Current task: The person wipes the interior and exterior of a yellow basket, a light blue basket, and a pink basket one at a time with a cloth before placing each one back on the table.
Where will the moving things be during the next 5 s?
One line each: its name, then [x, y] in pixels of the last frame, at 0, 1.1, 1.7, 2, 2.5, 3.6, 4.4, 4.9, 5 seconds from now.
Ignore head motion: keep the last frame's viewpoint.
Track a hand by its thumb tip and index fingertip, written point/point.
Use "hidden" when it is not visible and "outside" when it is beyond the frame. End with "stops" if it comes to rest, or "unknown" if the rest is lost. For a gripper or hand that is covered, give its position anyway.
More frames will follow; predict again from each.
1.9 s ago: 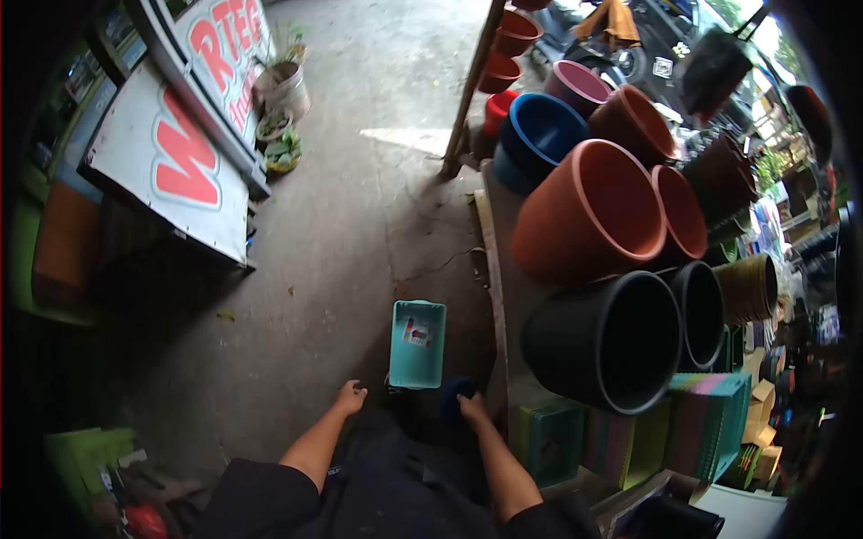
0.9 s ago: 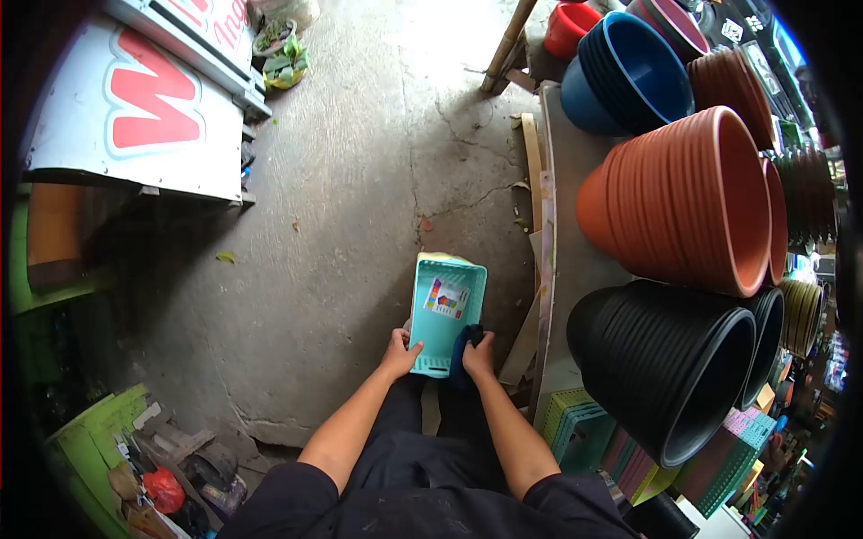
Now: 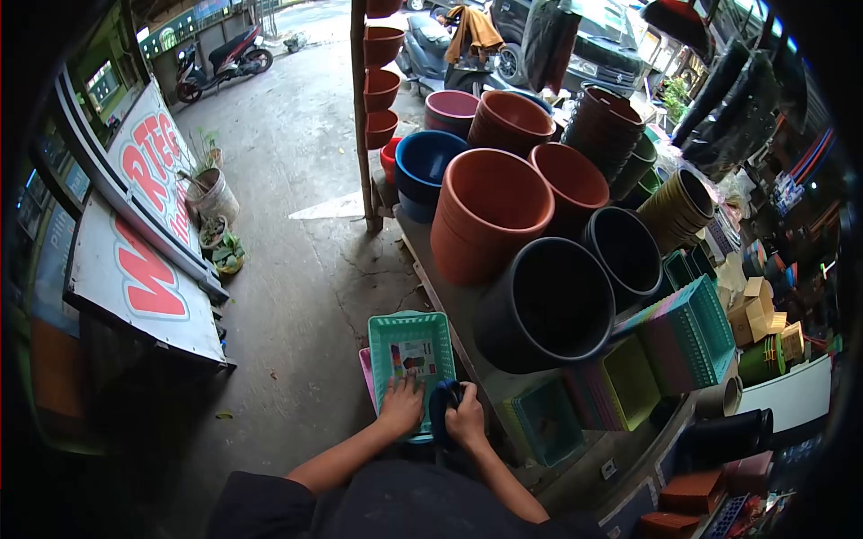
teal plastic basket: [411, 367] [558, 439] [590, 483] [591, 484] [592, 467] [596, 491] [596, 488] [594, 459] [597, 455]
dark blue cloth: [445, 407] [629, 453] [596, 435] [600, 434] [568, 442] [605, 463] [616, 438] [550, 495] [557, 503]
left hand: [418, 409]/[421, 382] [532, 451]/[508, 400] [560, 493]/[551, 435] [561, 495]/[552, 437] [558, 486]/[549, 427] [562, 497]/[560, 440] [573, 494]/[574, 435] [569, 472]/[556, 414] [573, 468]/[559, 413]
right hand: [453, 406]/[462, 386] [609, 477]/[627, 461] [550, 450]/[586, 417] [566, 438]/[609, 413] [529, 471]/[559, 436] [617, 456]/[596, 443] [596, 461]/[616, 435] [534, 524]/[540, 499] [540, 528]/[545, 507]

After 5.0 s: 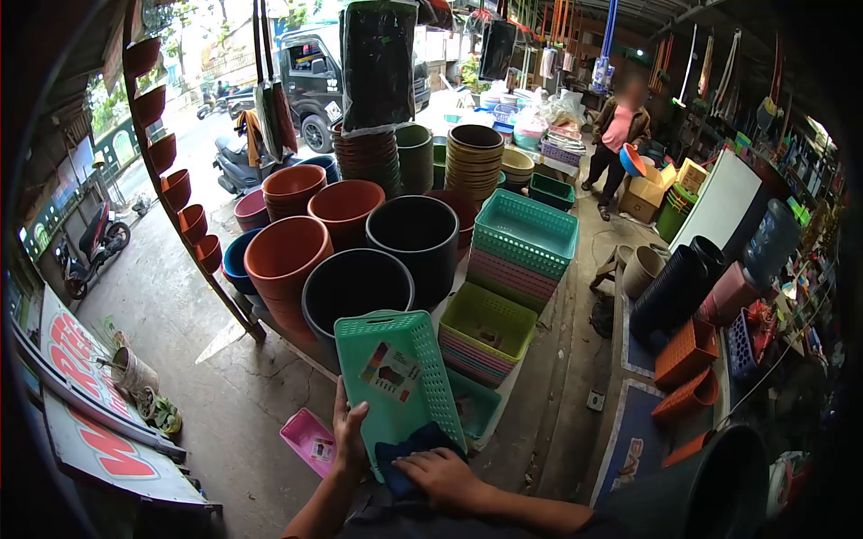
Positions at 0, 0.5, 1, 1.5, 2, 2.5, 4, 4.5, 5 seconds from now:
teal plastic basket: [398, 391] [387, 429] [382, 448] [376, 439] [408, 373] [405, 370] [386, 385] [425, 412] [359, 381]
dark blue cloth: [415, 455] [430, 441] [405, 421] [401, 409] [414, 424] [480, 428] [450, 412] [458, 379] [436, 445]
left hand: [368, 410]/[351, 375] [403, 481]/[381, 458] [352, 428]/[352, 445] [354, 412]/[361, 429] [363, 373]/[384, 376] [323, 371]/[348, 358] [314, 368]/[348, 358] [377, 388]/[399, 386] [328, 375]/[335, 368]
right hand: [419, 486]/[401, 463] [450, 455]/[433, 432] [405, 465]/[392, 417] [392, 453]/[383, 403] [393, 460]/[381, 428] [440, 445]/[468, 406] [421, 448]/[433, 406] [439, 405]/[462, 369] [435, 462]/[438, 444]

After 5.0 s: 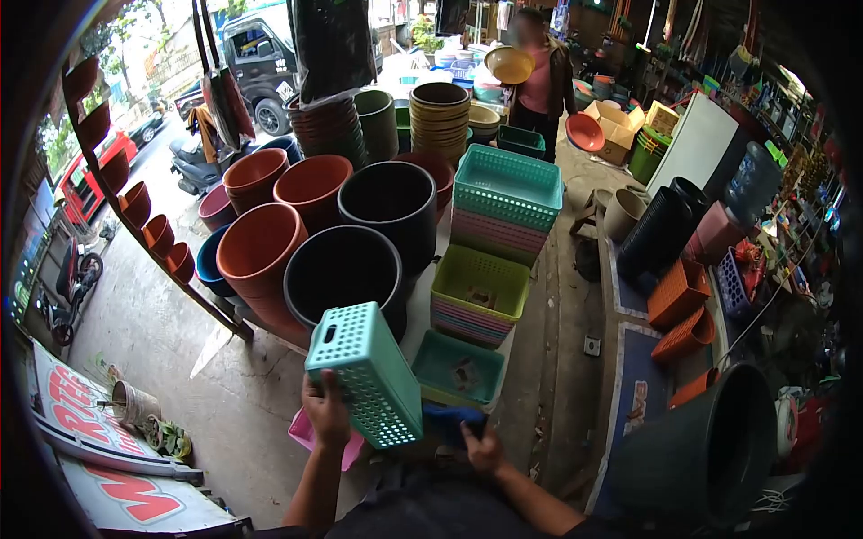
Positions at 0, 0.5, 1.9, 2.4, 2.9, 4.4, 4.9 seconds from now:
teal plastic basket: [364, 375] [377, 398] [458, 368] [458, 365] [471, 366] stops
dark blue cloth: [452, 422] [440, 434] [502, 394] [502, 397] [505, 394] [349, 433] [315, 418]
pink plastic basket: [307, 431] [307, 431] [307, 431] [307, 431] [307, 431] [322, 437] [280, 419]
left hand: [330, 375]/[335, 365] [406, 446]/[420, 435] [411, 366]/[409, 361] [407, 369]/[409, 355] [408, 377]/[405, 359] [330, 457]/[327, 460] [274, 436]/[266, 427]
right hand: [455, 440]/[454, 420] [424, 422]/[441, 424] [495, 388]/[504, 386] [494, 387]/[504, 384] [498, 389]/[513, 380] [347, 432]/[347, 422] [314, 412]/[312, 397]

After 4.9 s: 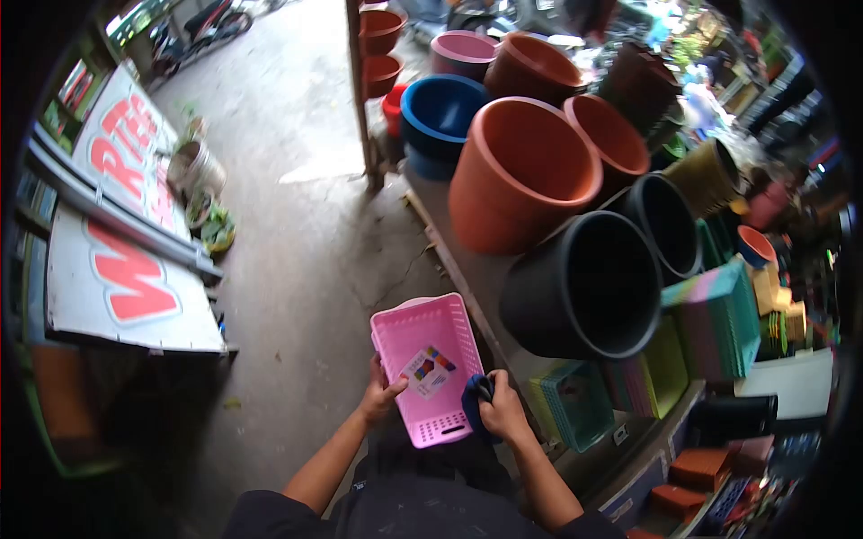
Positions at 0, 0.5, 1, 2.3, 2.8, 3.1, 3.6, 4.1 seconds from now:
dark blue cloth: [479, 402] [631, 471] [608, 434] [574, 483] [636, 480] [644, 405] [543, 481] [591, 533]
pink plastic basket: [427, 369] [546, 428] [618, 499] [632, 467] [630, 474] [597, 491] [585, 442] [620, 519]
left hand: [406, 384]/[389, 354] [508, 423]/[486, 348] [591, 504]/[588, 423] [596, 476]/[587, 409] [584, 485]/[597, 432] [580, 476]/[573, 401] [549, 422]/[568, 394] [590, 502]/[595, 458]
right hand: [483, 396]/[491, 376] [601, 496]/[626, 461] [554, 457]/[603, 421] [584, 479]/[548, 478] [631, 505]/[640, 471] [614, 436]/[633, 406] [535, 516]/[531, 498] outside/[595, 523]

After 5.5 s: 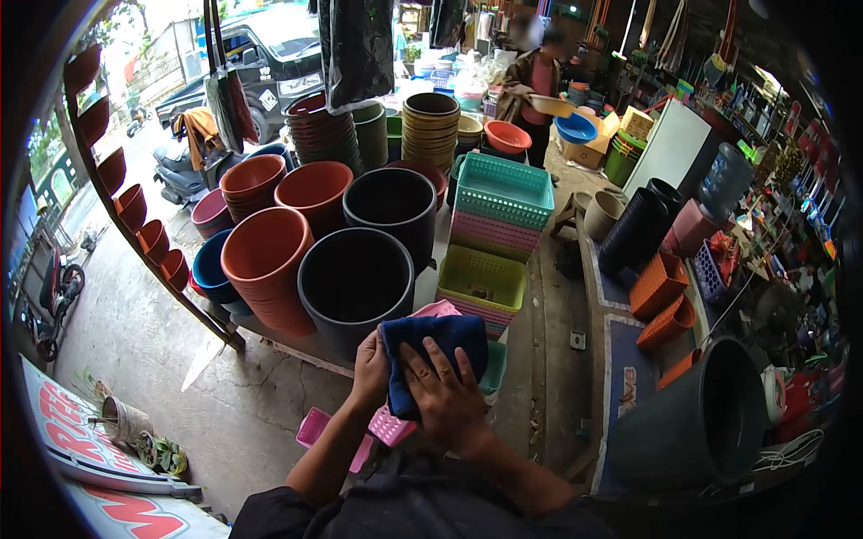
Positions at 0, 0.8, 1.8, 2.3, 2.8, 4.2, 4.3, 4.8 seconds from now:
dark blue cloth: [431, 361] [533, 398] [469, 317] [446, 407] [501, 408] [512, 377] [512, 376] [489, 384]
pink plastic basket: [411, 384] [456, 336] [437, 385] [404, 339] [438, 376] [465, 356] stops
left hand: [375, 328]/[405, 336] [372, 321]/[402, 309] [373, 331]/[410, 330] [326, 316]/[357, 306] [458, 410]/[469, 397] [418, 364]/[419, 346] [419, 364]/[419, 347] [387, 424]/[379, 420]
right hand: [414, 400]/[405, 364] [507, 413]/[529, 373] [455, 358]/[463, 304] [430, 444]/[432, 398] [504, 390]/[510, 389] [502, 378]/[508, 358] [503, 378]/[509, 359] [486, 389]/[489, 375]

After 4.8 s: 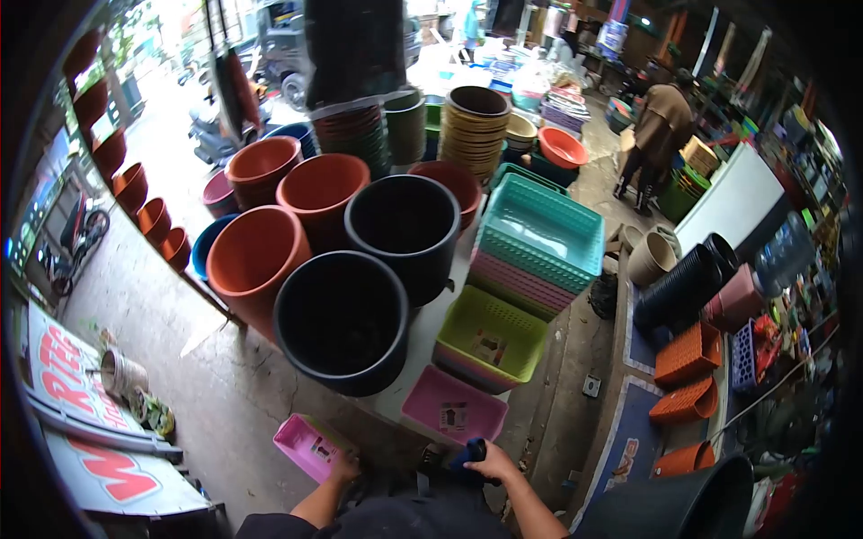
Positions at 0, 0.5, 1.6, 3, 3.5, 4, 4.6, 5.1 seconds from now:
dark blue cloth: [469, 454] [359, 474] [328, 463] [508, 453] [457, 510] [490, 503] [543, 510] [496, 489]
pink plastic basket: [309, 447] [309, 447] [297, 450] [464, 500] [467, 480] [495, 511] [456, 504] [488, 523]
left hand: [357, 459]/[352, 450] [304, 496]/[299, 492] [305, 476]/[302, 480] [455, 519]/[424, 465] [458, 514]/[414, 461] [470, 531]/[441, 478] [444, 534]/[402, 489] outside/[442, 496]
right hand: [464, 461]/[474, 443] [359, 475]/[361, 466] [330, 461]/[330, 449] [476, 474]/[490, 444] [432, 524]/[426, 509] [505, 491]/[478, 487] [586, 506]/[556, 489] [454, 504]/[472, 473]

